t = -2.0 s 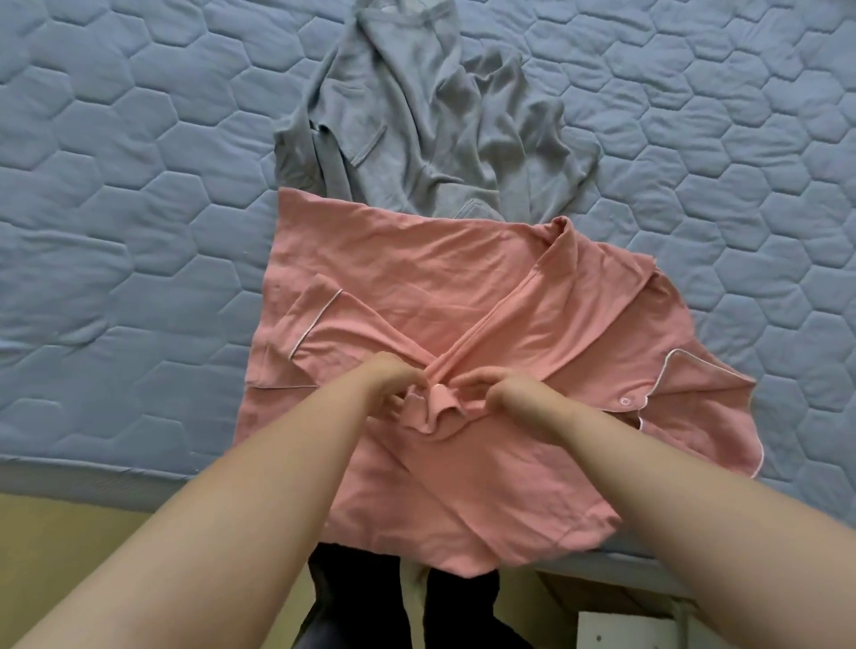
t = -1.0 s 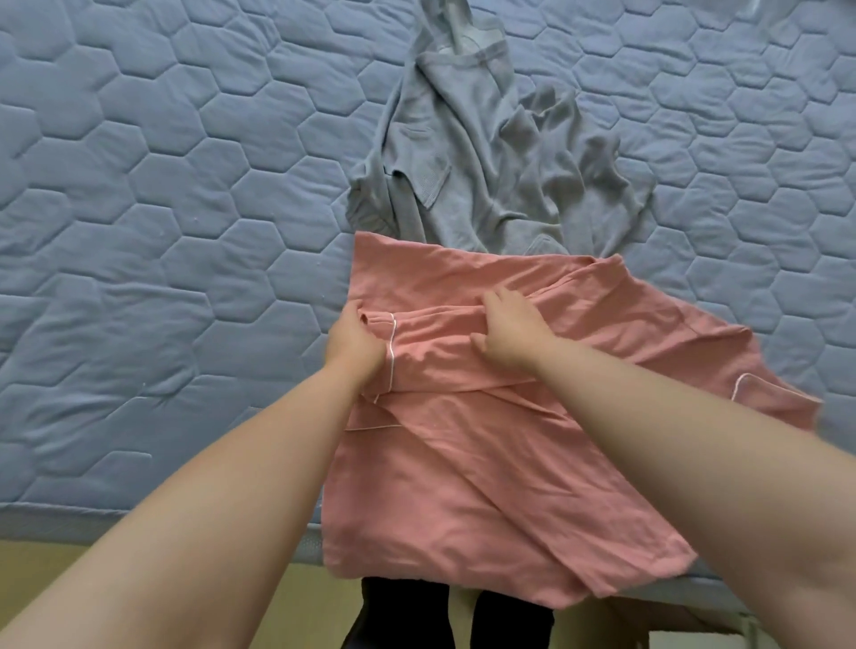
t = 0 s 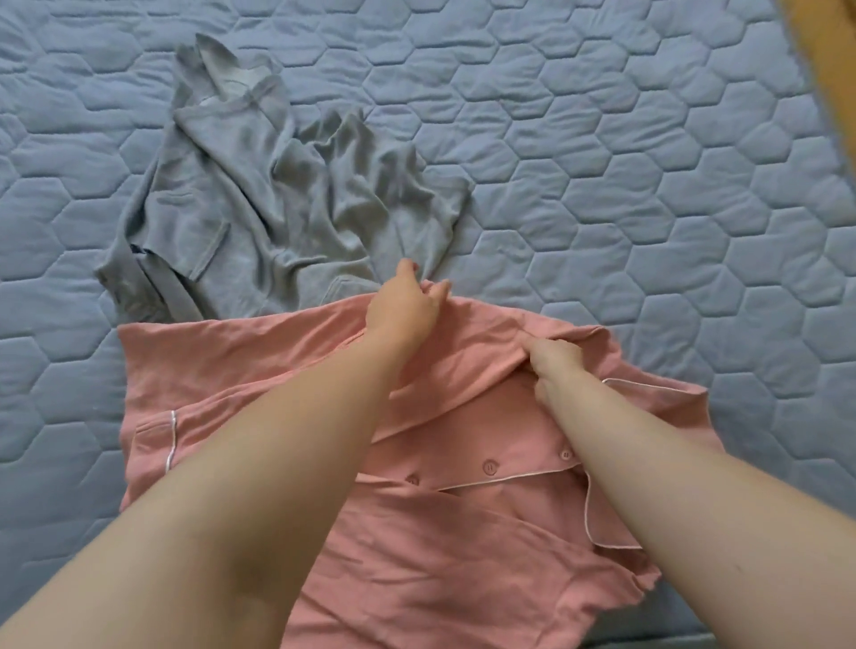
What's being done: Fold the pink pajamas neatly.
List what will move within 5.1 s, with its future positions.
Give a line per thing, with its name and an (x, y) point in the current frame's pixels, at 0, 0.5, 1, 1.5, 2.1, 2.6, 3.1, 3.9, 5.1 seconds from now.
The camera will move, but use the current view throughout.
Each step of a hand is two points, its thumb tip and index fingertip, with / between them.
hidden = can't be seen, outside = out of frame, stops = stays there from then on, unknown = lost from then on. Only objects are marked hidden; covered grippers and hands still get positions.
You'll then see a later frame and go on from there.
pink pajama top: (421, 468) (423, 445) (411, 454) (414, 466) (384, 466) (379, 467) (393, 447) (379, 480) (388, 469)
left hand: (444, 278)/(414, 269) (418, 286)/(423, 262) (471, 370)/(465, 353) (404, 398)/(407, 394) (279, 373)/(273, 366) (201, 393)/(194, 382) (204, 438)/(201, 453) (296, 427)/(277, 378) (335, 498)/(322, 441)
right hand: (508, 334)/(521, 340) (550, 305)/(546, 327) (531, 287)/(544, 297) (498, 338)/(497, 344) (364, 334)/(355, 333) (354, 326)/(348, 312) (304, 464)/(297, 460) (320, 419)/(309, 377) (353, 464)/(349, 419)

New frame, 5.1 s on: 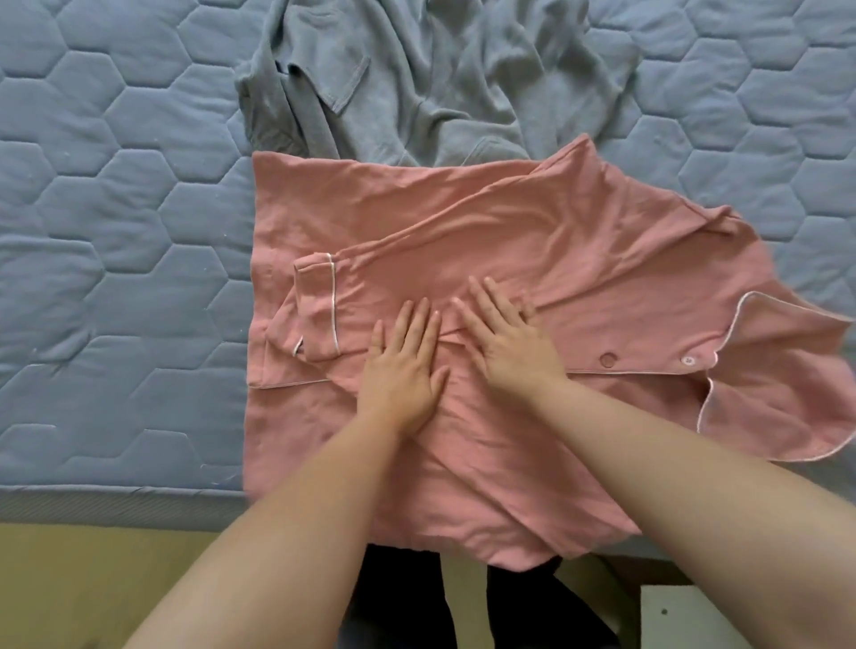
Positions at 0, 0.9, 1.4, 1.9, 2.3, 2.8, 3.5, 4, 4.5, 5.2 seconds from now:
pink pajama top: (502, 348) (504, 355) (509, 357) (515, 354) (542, 353) (578, 267) (596, 431) (522, 364) (471, 369) (455, 368)
left hand: (447, 366)/(433, 314) (443, 402)/(438, 361) (638, 425)/(624, 366) (693, 403)/(716, 354) (784, 320)/(758, 299) (752, 281)/(741, 270) (745, 291)/(731, 302) (598, 238)/(584, 249) (515, 276)/(498, 255) (517, 412)/(522, 412)
right hand: (469, 337)/(464, 296) (509, 392)/(510, 357) (750, 390)/(749, 362) (837, 395)/(829, 394) (749, 406)/(738, 364) (797, 425)/(781, 380) (766, 417)/(782, 435) (551, 414)/(592, 399) (539, 409)/(537, 409) (588, 476)/(576, 475)

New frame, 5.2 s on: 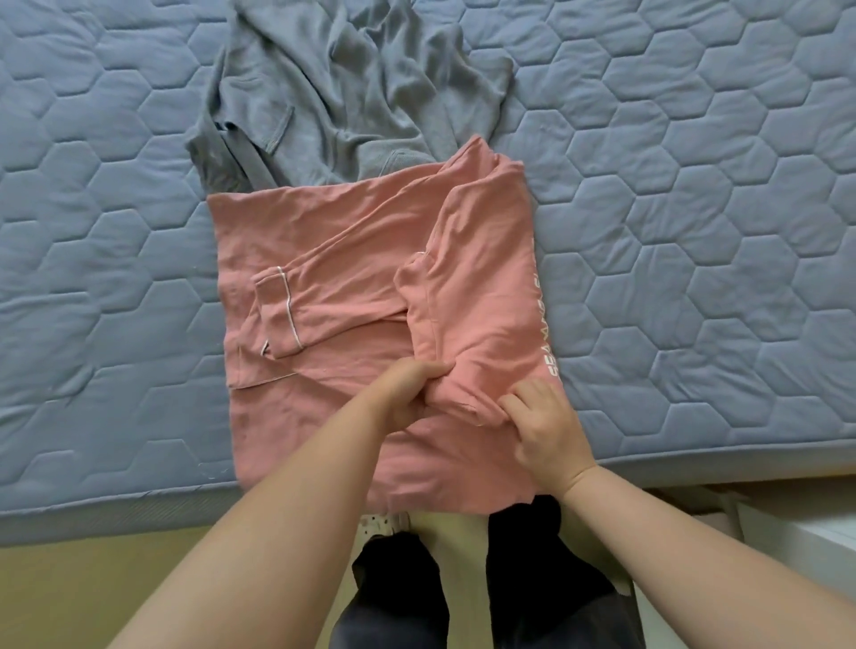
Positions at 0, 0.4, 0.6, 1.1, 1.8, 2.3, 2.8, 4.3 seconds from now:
pink pajama top: (395, 341) (398, 339) (407, 346) (401, 363) (390, 352) (383, 348) (384, 361) (323, 390)
left hand: (453, 369)/(460, 370) (410, 380)/(413, 369) (429, 357)/(431, 331) (436, 323)/(444, 283) (420, 330)/(425, 288) (448, 391)/(461, 348) (457, 409)/(465, 391) (325, 303)/(325, 305)
right hand: (518, 412)/(510, 414) (490, 475)/(477, 424) (466, 428)/(467, 417) (447, 379)/(460, 390) (440, 383)/(462, 352) (526, 433)/(527, 411) (554, 428)/(549, 416) (298, 454)/(292, 429)

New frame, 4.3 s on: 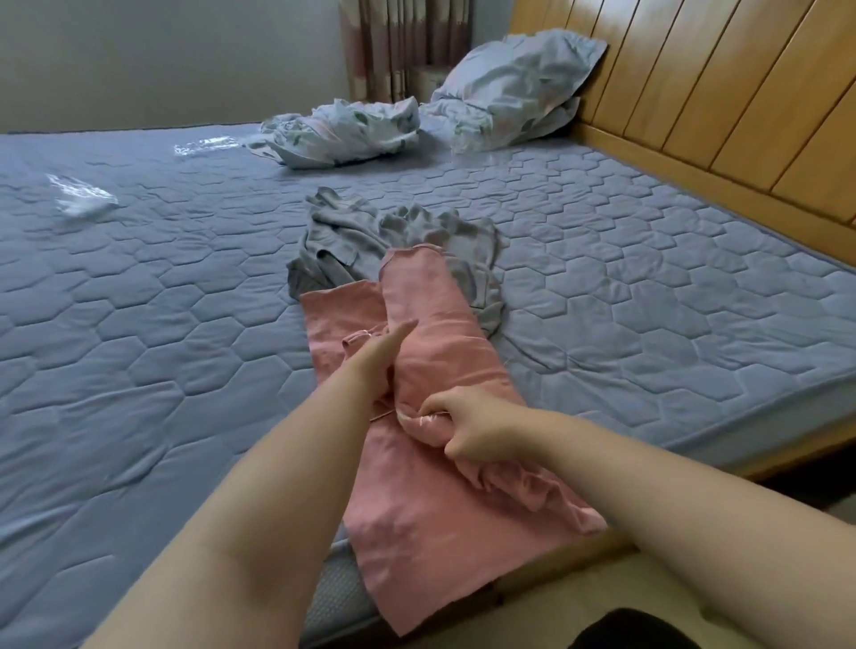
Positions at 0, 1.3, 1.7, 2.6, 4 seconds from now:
pink pajama top: (435, 395) (405, 430) (402, 412) (405, 408) (382, 359)
left hand: (426, 316)/(415, 340) (317, 325)/(332, 335) (362, 294)/(368, 314) (346, 332)/(318, 333) (393, 445)/(389, 393)
right hand: (435, 438)/(416, 429) (386, 359)/(409, 326) (387, 349)/(406, 331) (409, 313)/(431, 304) (418, 440)/(413, 398)

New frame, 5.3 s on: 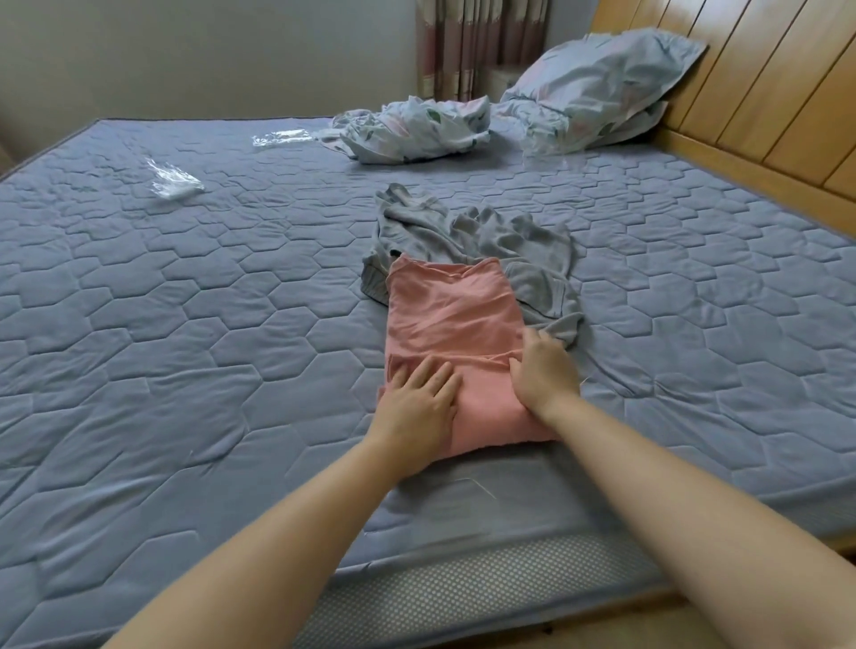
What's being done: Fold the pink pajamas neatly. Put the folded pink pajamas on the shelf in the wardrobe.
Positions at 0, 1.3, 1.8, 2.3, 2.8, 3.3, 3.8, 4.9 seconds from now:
pink pajama top: (461, 355) (465, 355) (461, 350) (484, 433) (476, 393) (471, 408) (473, 405) hidden
left hand: (453, 405)/(455, 381) (400, 355)/(400, 325) (422, 449)/(438, 381) (413, 461)/(431, 456) (408, 333)/(392, 310) (443, 377)/(451, 357) (437, 377)/(409, 397) unknown
right hand: (517, 354)/(518, 342) (531, 336)/(532, 341) (495, 450)/(479, 388) (562, 473)/(534, 463) (523, 335)/(531, 312) (486, 381)/(486, 357) (503, 376)/(512, 393) unknown

